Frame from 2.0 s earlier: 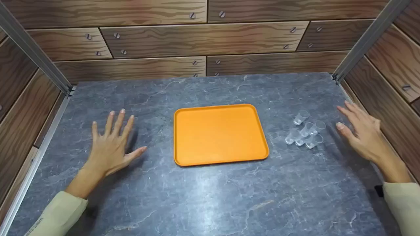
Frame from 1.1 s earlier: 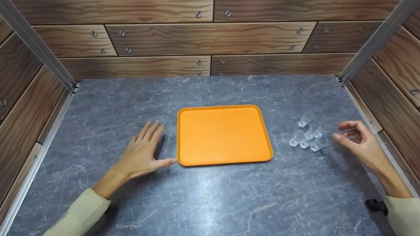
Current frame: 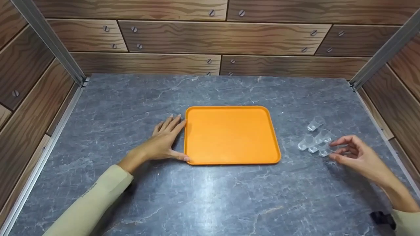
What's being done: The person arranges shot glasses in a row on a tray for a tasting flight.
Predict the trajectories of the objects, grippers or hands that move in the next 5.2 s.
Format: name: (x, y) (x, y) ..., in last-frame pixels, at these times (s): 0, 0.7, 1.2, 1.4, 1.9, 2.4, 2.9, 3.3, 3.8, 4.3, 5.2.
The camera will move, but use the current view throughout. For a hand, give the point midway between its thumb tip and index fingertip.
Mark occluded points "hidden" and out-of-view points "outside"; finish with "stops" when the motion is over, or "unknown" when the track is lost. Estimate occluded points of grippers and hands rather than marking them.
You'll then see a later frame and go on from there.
clear shot glass: (327, 149) (328, 151) (329, 150) (333, 148) (336, 148) (336, 146) (334, 143) (321, 139) (290, 133) (271, 135) (242, 132)
right hand: (335, 153) (331, 154) (331, 151) (334, 150) (339, 149) (339, 147) (336, 144) (323, 141) (294, 136) (274, 137) (246, 134)

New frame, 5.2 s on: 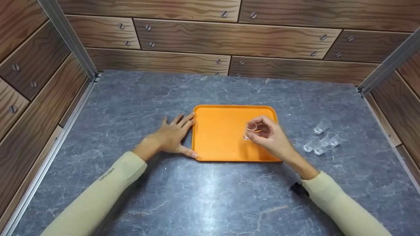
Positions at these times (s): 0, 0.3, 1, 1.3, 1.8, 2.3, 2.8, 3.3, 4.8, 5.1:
clear shot glass: (249, 131) (241, 130) (219, 131) (210, 134) (206, 129) (203, 126) (200, 126) stops
right hand: (253, 133) (244, 131) (222, 133) (215, 134) (210, 132) (208, 130) (206, 130) (207, 129) (228, 132) (235, 135)

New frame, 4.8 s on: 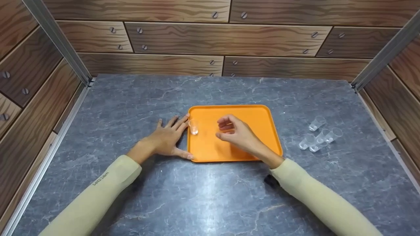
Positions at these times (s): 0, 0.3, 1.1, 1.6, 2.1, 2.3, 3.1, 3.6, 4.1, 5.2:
right hand: (223, 132) (230, 135) (255, 136) (271, 135) (295, 136) (304, 137) (328, 141) (329, 143) (326, 145) (319, 149)

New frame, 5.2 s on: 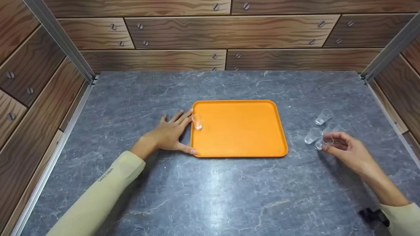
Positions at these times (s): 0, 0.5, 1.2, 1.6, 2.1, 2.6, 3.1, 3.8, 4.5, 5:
clear shot glass: (324, 142) (324, 143) (323, 146) (323, 147) (323, 147) (320, 144) (309, 140) (291, 135) (267, 126) (251, 126)
right hand: (325, 144) (325, 145) (326, 147) (325, 147) (324, 146) (320, 144) (311, 140) (293, 134) (269, 125) (254, 126)

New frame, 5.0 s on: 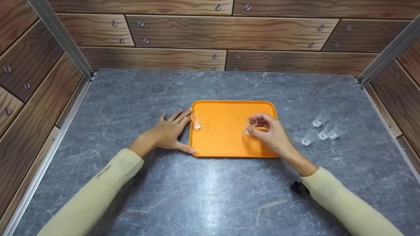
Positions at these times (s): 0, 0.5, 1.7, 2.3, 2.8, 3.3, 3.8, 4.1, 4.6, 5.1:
clear shot glass: (250, 127) (238, 122) (217, 122) (213, 123) stops
right hand: (253, 127) (240, 124) (220, 124) (217, 125) (216, 124) (217, 124) (220, 125) (223, 126) (231, 126) (236, 127)

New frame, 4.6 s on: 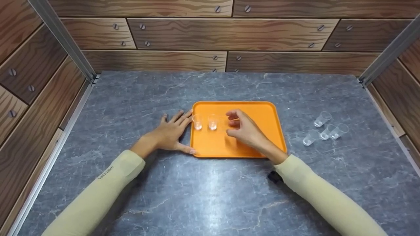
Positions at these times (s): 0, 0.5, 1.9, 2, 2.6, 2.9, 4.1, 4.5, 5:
right hand: (232, 126) (237, 128) (272, 132) (277, 132) (300, 131) (308, 131) (314, 136) (312, 138) (310, 141)

